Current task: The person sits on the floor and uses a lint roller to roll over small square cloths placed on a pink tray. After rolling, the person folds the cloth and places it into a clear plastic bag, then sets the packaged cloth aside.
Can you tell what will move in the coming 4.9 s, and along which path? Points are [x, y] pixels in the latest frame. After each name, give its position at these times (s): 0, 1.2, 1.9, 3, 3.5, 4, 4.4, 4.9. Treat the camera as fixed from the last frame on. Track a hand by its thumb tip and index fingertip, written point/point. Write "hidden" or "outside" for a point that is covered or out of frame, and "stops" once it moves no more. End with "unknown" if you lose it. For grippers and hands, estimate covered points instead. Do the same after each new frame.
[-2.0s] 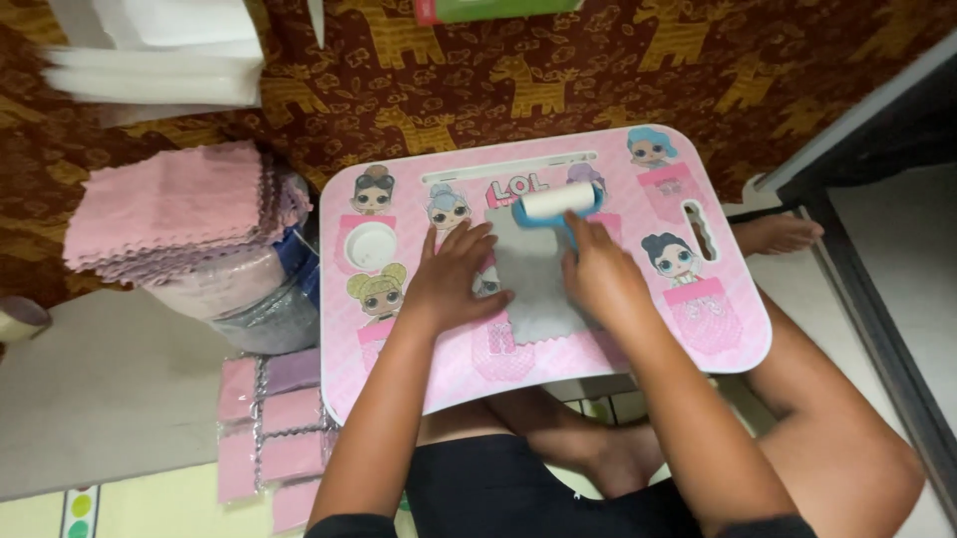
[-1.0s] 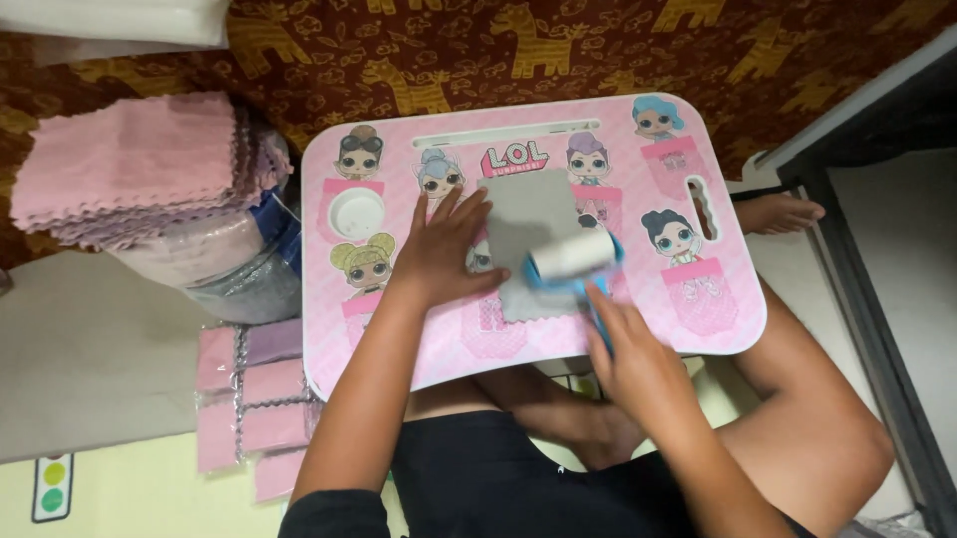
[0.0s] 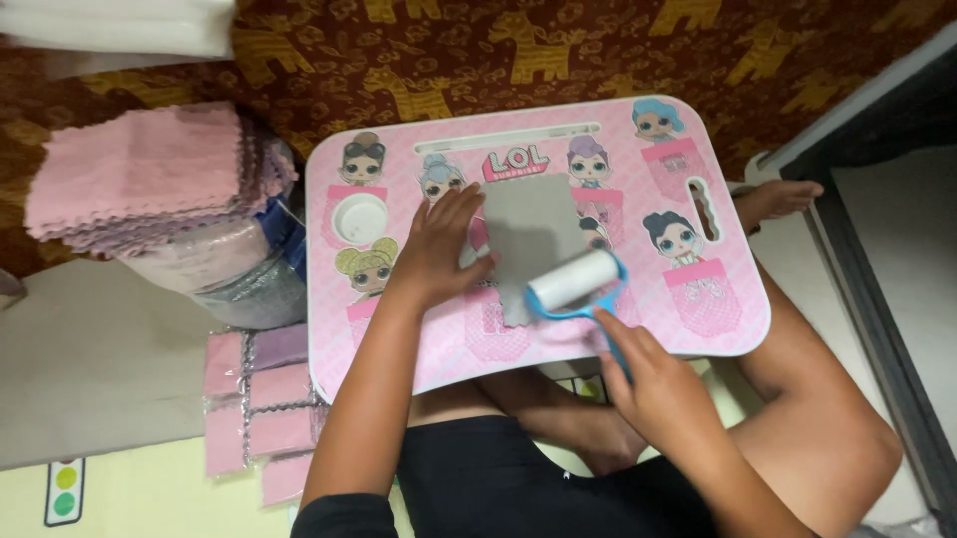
blue lint roller with white roll: [576, 285] [522, 232] [541, 304] [568, 259] [565, 238] [569, 245] [554, 213] [568, 247]
left hand: [491, 260]/[483, 199] [453, 214]/[469, 194] [473, 226]/[493, 221] [493, 266]/[488, 217] stops
right hand: [603, 358]/[592, 313] [553, 298]/[536, 254] [580, 379]/[564, 325] [588, 326]/[578, 281] [588, 308]/[578, 263] [589, 312]/[580, 270] [574, 281]/[565, 236] [584, 316]/[578, 270]

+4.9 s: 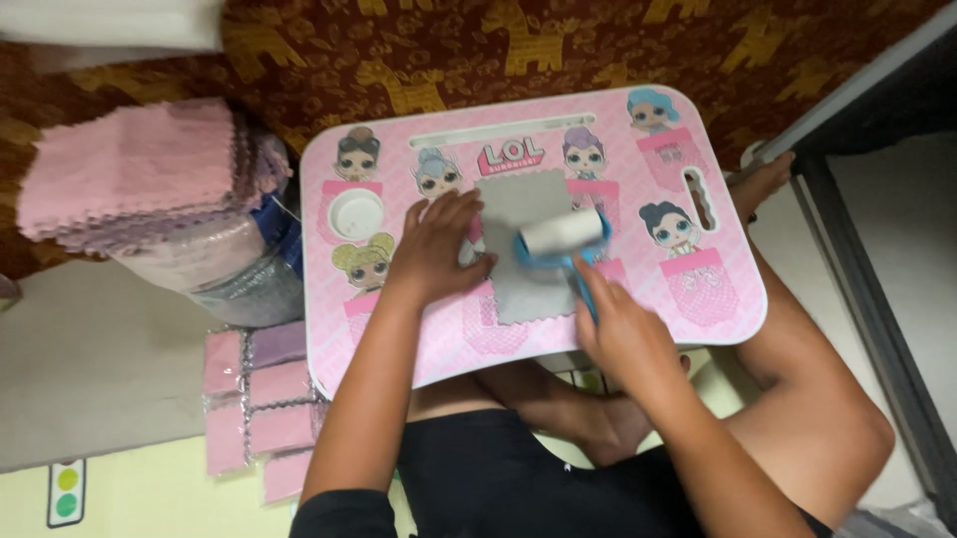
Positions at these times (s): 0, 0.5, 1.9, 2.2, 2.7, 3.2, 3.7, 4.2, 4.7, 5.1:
blue lint roller with white roll: [564, 238] [503, 175] [501, 195] [539, 307] [552, 188] [579, 268] [564, 222] [538, 306] [492, 188] [534, 311]
left hand: [491, 262]/[482, 207] [451, 212]/[457, 182] [439, 204]/[453, 178] [489, 249]/[483, 205] [492, 254]/[480, 202] [497, 253]/[479, 202] [496, 252]/[477, 203] [458, 217]/[464, 187] [432, 197]/[451, 177] [489, 245]/[484, 205]
right hand: [581, 307]/[574, 261] [515, 236]/[511, 191] [510, 260]/[509, 222] [561, 394]/[549, 337] [561, 256]/[561, 219] [596, 343]/[595, 298] [580, 294]/[578, 250] [557, 392]/[553, 335] [499, 252]/[500, 217] [570, 388]/[557, 342]

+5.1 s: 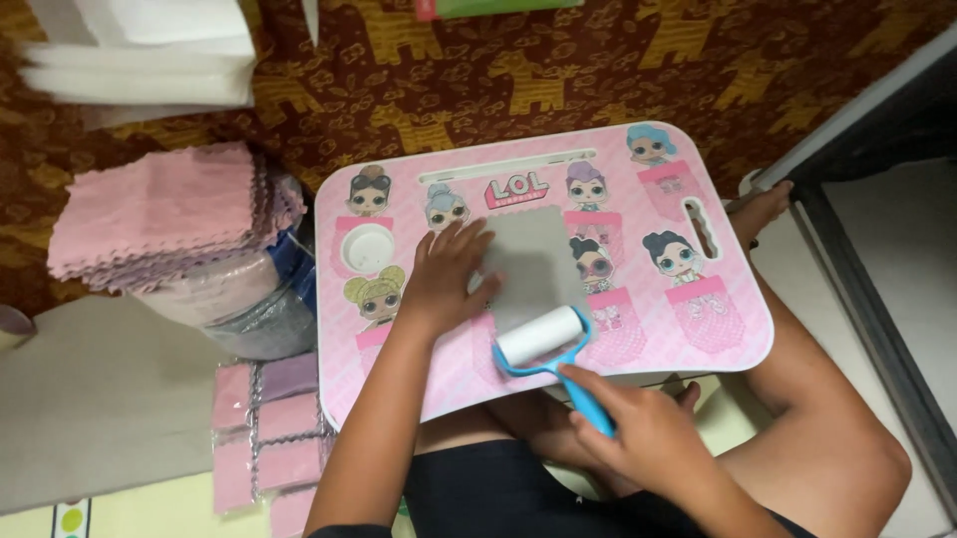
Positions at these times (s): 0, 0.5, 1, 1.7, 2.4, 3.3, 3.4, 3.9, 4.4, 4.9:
blue lint roller with white roll: [543, 341] [623, 177] [620, 178] [620, 178] [620, 178] [620, 175] [607, 178] [566, 266] [567, 213] [543, 213]
pink and grey cloth with zigzag edges: [531, 275] [531, 275] [531, 275] [532, 258] [516, 241] stops
left hand: [497, 276]/[490, 237] [490, 310]/[487, 262] [497, 358]/[500, 355] [486, 312]/[489, 319] [458, 232]/[459, 230] [467, 240]/[488, 231] [467, 244]/[486, 234] [461, 242]/[490, 228] [453, 237]/[468, 225] [448, 242]/[464, 224]
right hand: [581, 419]/[566, 372] [627, 239]/[635, 202] [603, 291]/[613, 248] [574, 342]/[571, 323] [559, 219]/[551, 215] [622, 244]/[635, 197] [620, 246]/[624, 197] [601, 340]/[590, 289] [597, 283]/[589, 240] [572, 284]/[561, 237]

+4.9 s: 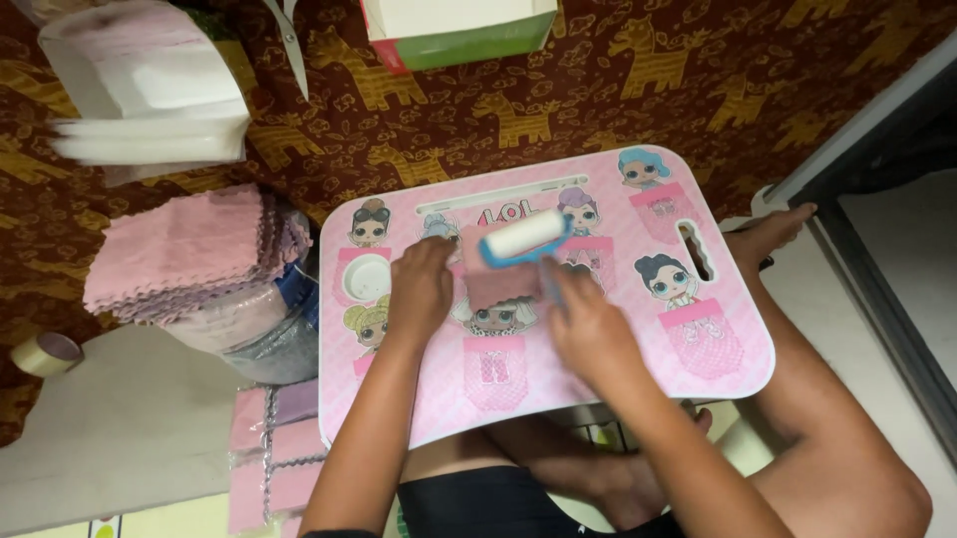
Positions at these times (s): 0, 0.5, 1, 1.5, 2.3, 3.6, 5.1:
blue lint roller with white roll: [526, 239] [525, 299] [506, 247] [527, 294] [612, 215] [516, 223] [496, 261]
left hand: [441, 269]/[456, 251] [472, 284]/[473, 255] [467, 282]/[457, 241] [476, 247]/[467, 222] [485, 249]/[489, 234] [498, 319]/[496, 296] [442, 276]/[449, 262]
right hand: [555, 308]/[543, 263] [540, 375]/[536, 324] [518, 313]/[517, 267] [544, 369]/[542, 318] [561, 261]/[554, 219] [538, 283]/[529, 241] [512, 320]/[507, 279]

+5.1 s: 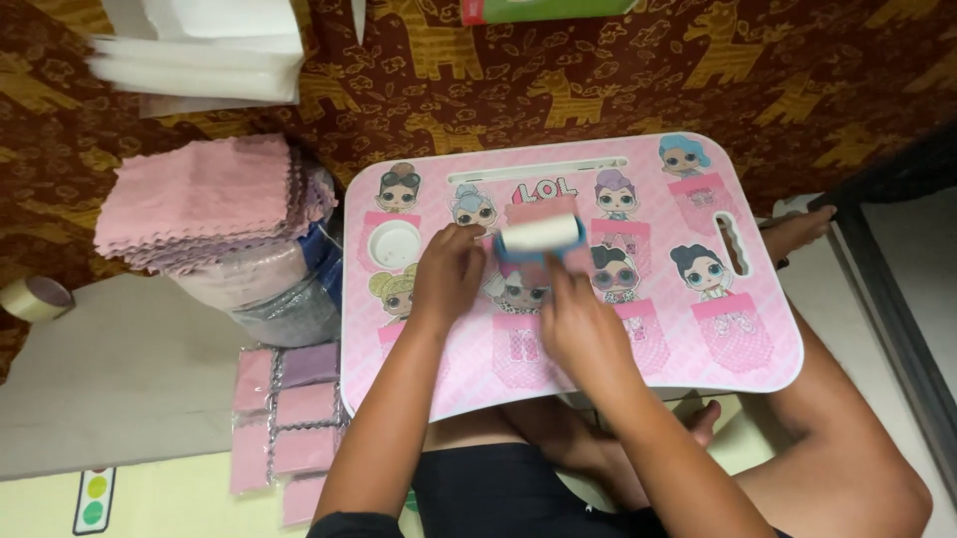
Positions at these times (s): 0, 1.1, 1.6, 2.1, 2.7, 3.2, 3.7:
blue lint roller with white roll: [540, 238] [542, 242] [633, 224] [662, 209] stops
left hand: [477, 249]/[485, 235] [478, 244]/[486, 230] [535, 303]/[531, 286] [525, 294]/[530, 285] [521, 275]/[525, 276] [525, 286]/[533, 275] [519, 237]/[515, 249]
right hand: [552, 300]/[548, 257] [553, 310]/[549, 262] [639, 292]/[641, 250] [645, 274]/[658, 240] [581, 287]/[574, 268] [593, 277]/[582, 268] [579, 231]/[574, 235]

